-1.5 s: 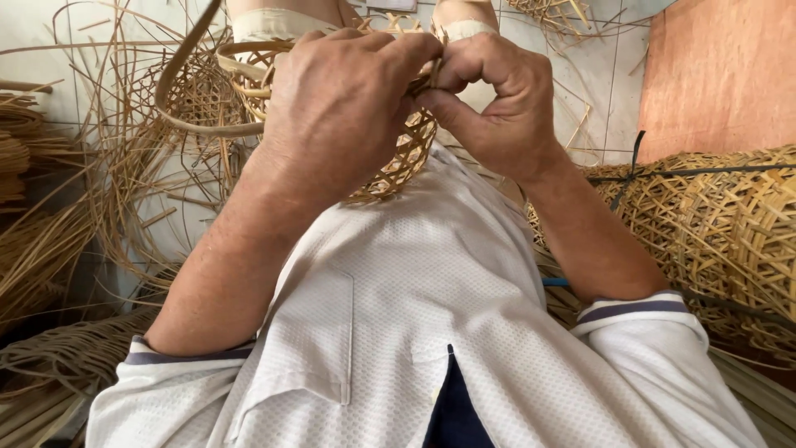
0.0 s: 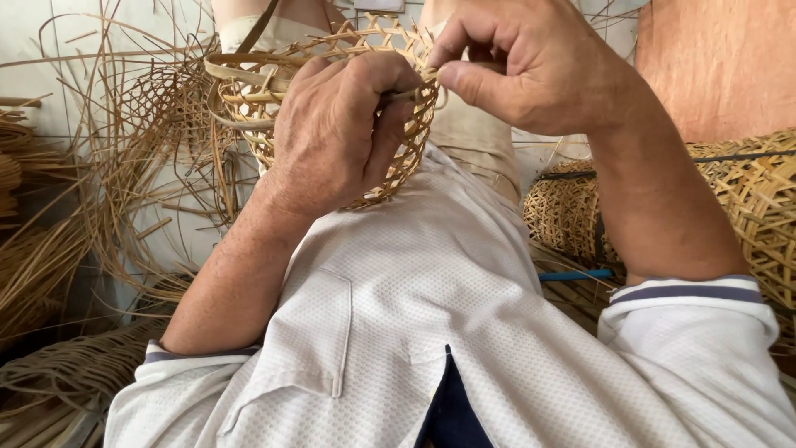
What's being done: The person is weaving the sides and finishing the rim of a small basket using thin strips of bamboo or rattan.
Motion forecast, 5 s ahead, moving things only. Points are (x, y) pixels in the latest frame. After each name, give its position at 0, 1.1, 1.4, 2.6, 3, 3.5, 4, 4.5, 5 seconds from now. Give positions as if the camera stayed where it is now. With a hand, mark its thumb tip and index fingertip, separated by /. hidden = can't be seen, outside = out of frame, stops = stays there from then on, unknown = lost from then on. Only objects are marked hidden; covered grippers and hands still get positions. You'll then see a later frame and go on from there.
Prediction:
thin bamboo binding strip: (435, 82) (434, 98) (425, 89) (424, 75) (435, 78) (455, 78) (450, 78) (434, 97) (438, 97)
left hand: (404, 97)/(404, 79) (418, 92)/(416, 79) (410, 91)/(405, 81) (401, 85)/(403, 83) (431, 105)/(442, 44) (422, 80)/(424, 66) (438, 104)/(449, 64) (450, 111)/(430, 75) (444, 109)/(435, 70)
right hand: (450, 78)/(443, 76) (445, 88)/(468, 96) (447, 89)/(456, 81) (431, 73)/(432, 76) (450, 85)/(454, 82) (452, 91)/(461, 92) (458, 81)/(461, 83) (451, 95)/(457, 99) (460, 118)/(464, 122)

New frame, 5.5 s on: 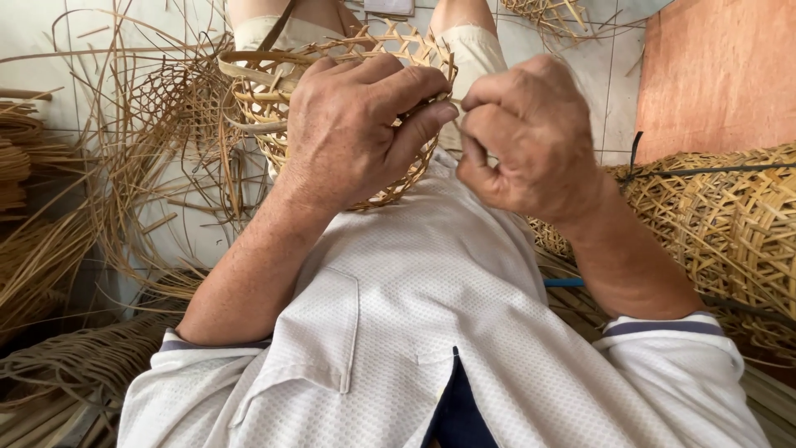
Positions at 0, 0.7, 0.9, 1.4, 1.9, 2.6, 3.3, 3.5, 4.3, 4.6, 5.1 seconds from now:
thin bamboo binding strip: (455, 107) (459, 96) (446, 94) (440, 86) (435, 84) (460, 86) (438, 99) (443, 95) (446, 93) (444, 103) (446, 99)
left hand: (456, 103)/(441, 89) (438, 103)/(436, 81) (440, 96)/(431, 82) (436, 89)/(417, 96) (429, 95)/(419, 87) (428, 96)/(422, 93) (428, 100)/(418, 94) (430, 98)/(421, 98) (433, 98)/(417, 105) (433, 102)/(425, 106) (431, 105)/(424, 103)
right hand: (464, 113)/(477, 141) (485, 104)/(481, 103) (445, 112)/(448, 125) (431, 108)/(451, 86) (431, 88)/(446, 82) (475, 65)/(476, 71) (437, 109)/(450, 107) (450, 105)/(462, 105) (447, 102)/(458, 101) (447, 121)/(457, 108) (451, 113)/(459, 106)

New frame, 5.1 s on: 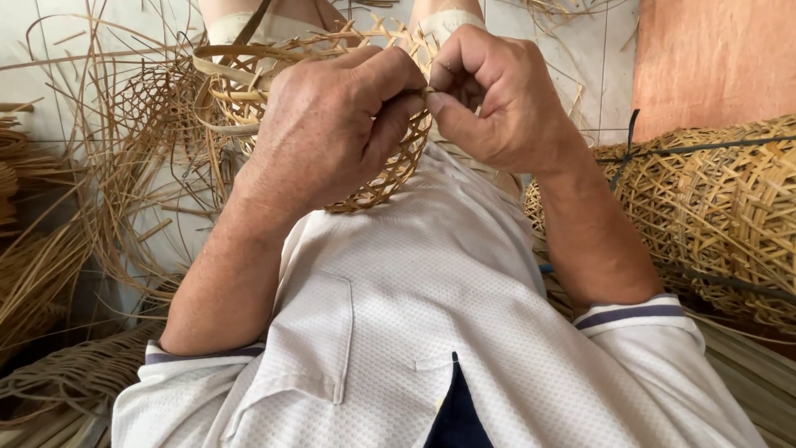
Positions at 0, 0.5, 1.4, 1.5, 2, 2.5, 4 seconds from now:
thin bamboo binding strip: (428, 92) (423, 97) (417, 96) (418, 91) (413, 92) (410, 96) (422, 99)
left hand: (411, 99)/(402, 98) (431, 120)/(402, 103) (419, 97)/(409, 77) (416, 93)/(406, 76) (414, 94)/(396, 83) (414, 97)/(393, 92) (420, 113)/(409, 99)
right hand: (433, 106)/(441, 99) (425, 104)/(440, 95) (433, 126)/(425, 107) (419, 122)/(423, 94) (415, 109)/(410, 81) (408, 104)/(411, 89) (431, 89)/(437, 86)

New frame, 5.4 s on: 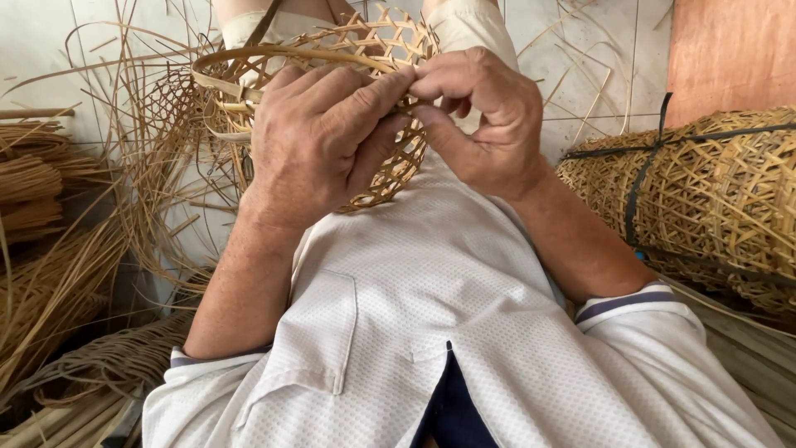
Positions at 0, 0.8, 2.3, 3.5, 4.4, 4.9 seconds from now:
thin bamboo binding strip: (412, 100) (416, 101) (400, 98) (403, 104) (432, 94) (414, 97)
left hand: (407, 107)/(408, 72) (415, 110)/(399, 75) (400, 102)/(390, 84) (408, 122)/(390, 107) (411, 127)/(392, 106) (427, 125)/(393, 73)
right hand: (414, 110)/(423, 99) (424, 112)/(431, 112) (397, 107)/(417, 116) (381, 109)/(408, 114) (425, 110)/(403, 90) (419, 103)/(415, 85)

